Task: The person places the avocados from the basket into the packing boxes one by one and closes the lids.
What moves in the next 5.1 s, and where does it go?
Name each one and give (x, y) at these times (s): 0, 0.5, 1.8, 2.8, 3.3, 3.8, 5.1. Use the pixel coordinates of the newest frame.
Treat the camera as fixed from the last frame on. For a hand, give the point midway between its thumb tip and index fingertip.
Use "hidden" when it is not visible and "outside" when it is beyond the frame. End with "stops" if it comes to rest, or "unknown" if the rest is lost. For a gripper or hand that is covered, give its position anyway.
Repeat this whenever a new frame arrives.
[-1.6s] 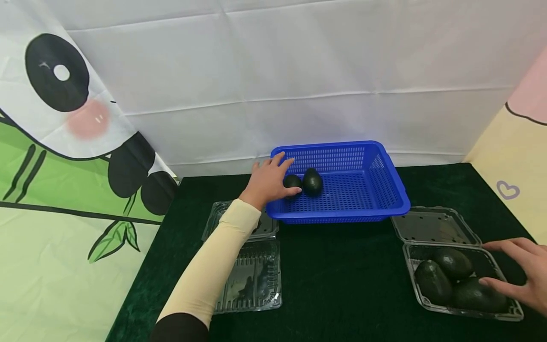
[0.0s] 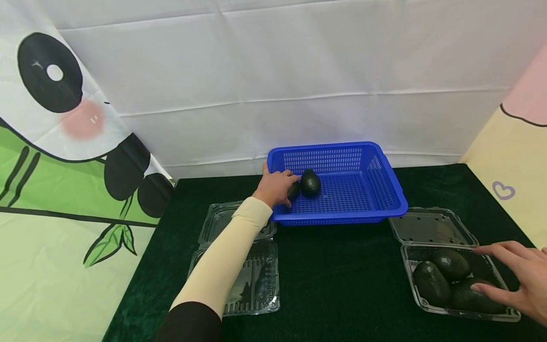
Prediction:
dark green avocado: (292, 190) (293, 191) (292, 175) (237, 194) (230, 207) (220, 223) (209, 258)
left hand: (289, 190) (290, 192) (287, 180) (240, 191) (227, 208) (217, 223) (208, 258)
right hand: (468, 267) (469, 269) (467, 271) (482, 260) (492, 260) (492, 262) (492, 265)

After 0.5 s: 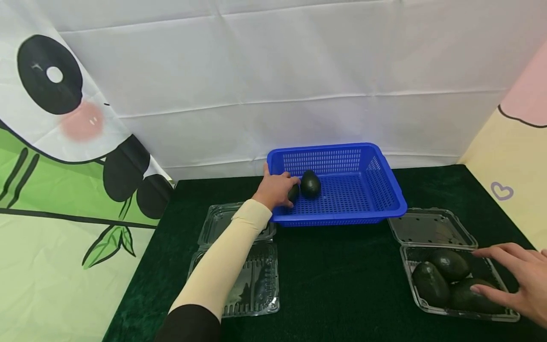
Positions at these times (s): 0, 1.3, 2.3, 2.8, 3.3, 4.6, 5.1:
dark green avocado: (292, 192) (291, 176) (237, 195) (231, 208) (221, 224) (211, 258) (220, 268)
left hand: (290, 194) (286, 181) (239, 192) (227, 209) (217, 224) (208, 259) (211, 261)
right hand: (468, 270) (466, 271) (481, 261) (491, 260) (491, 262) stops

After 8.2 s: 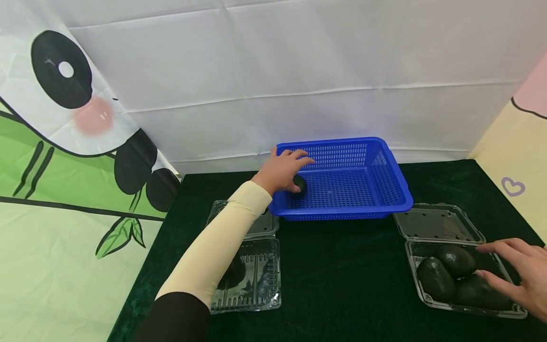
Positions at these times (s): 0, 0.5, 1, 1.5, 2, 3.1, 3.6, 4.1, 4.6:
dark green avocado: (297, 186) (300, 187) (300, 188) (300, 188) (301, 186) (258, 180) (246, 198) (243, 224) (244, 244)
left hand: (300, 176) (301, 183) (298, 188) (294, 189) (297, 187) (257, 180) (245, 199) (242, 224) (244, 243)

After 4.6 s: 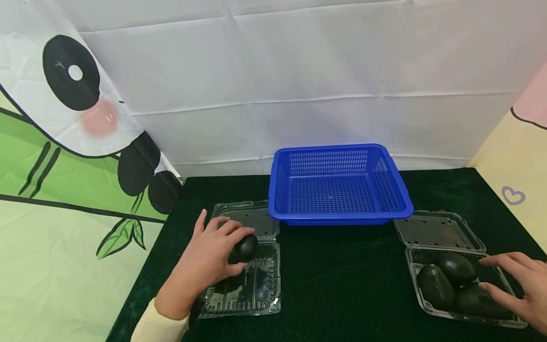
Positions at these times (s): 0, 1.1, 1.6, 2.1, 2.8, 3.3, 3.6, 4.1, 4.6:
dark green avocado: (244, 247) (247, 266) (261, 269) stops
left hand: (243, 247) (246, 267) (248, 269) (249, 271) (252, 270) (260, 264) (264, 265) stops
right hand: (472, 271) (474, 273) (474, 274) (474, 274) (478, 268) (489, 249) (485, 239) (470, 236) (464, 237)

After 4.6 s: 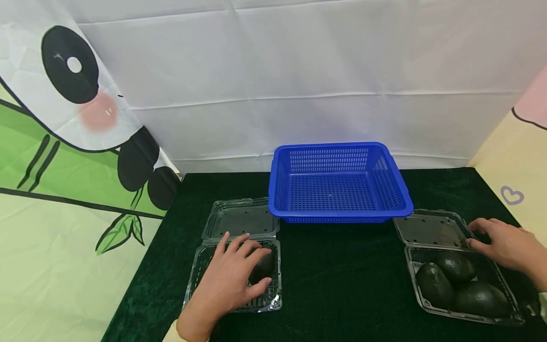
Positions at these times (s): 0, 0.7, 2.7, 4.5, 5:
clear plastic clamshell box: (452, 264) (454, 264) (468, 271) hidden hidden
right hand: (463, 236) (462, 230) (484, 229) unknown

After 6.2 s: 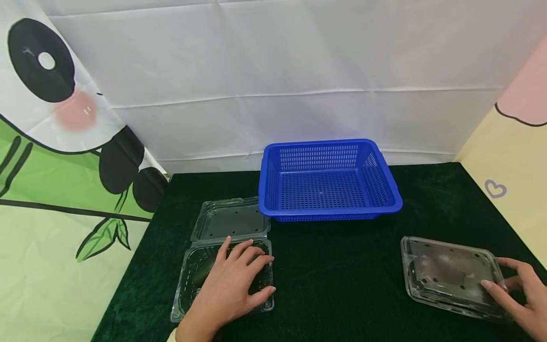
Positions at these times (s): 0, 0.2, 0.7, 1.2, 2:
clear plastic clamshell box: (455, 277) (442, 275) (395, 268) (387, 266) (387, 267)
left hand: (266, 272) (267, 272) (273, 273) (297, 281) (345, 305)
right hand: (481, 264) (467, 260) (415, 253) (406, 254) (408, 256)

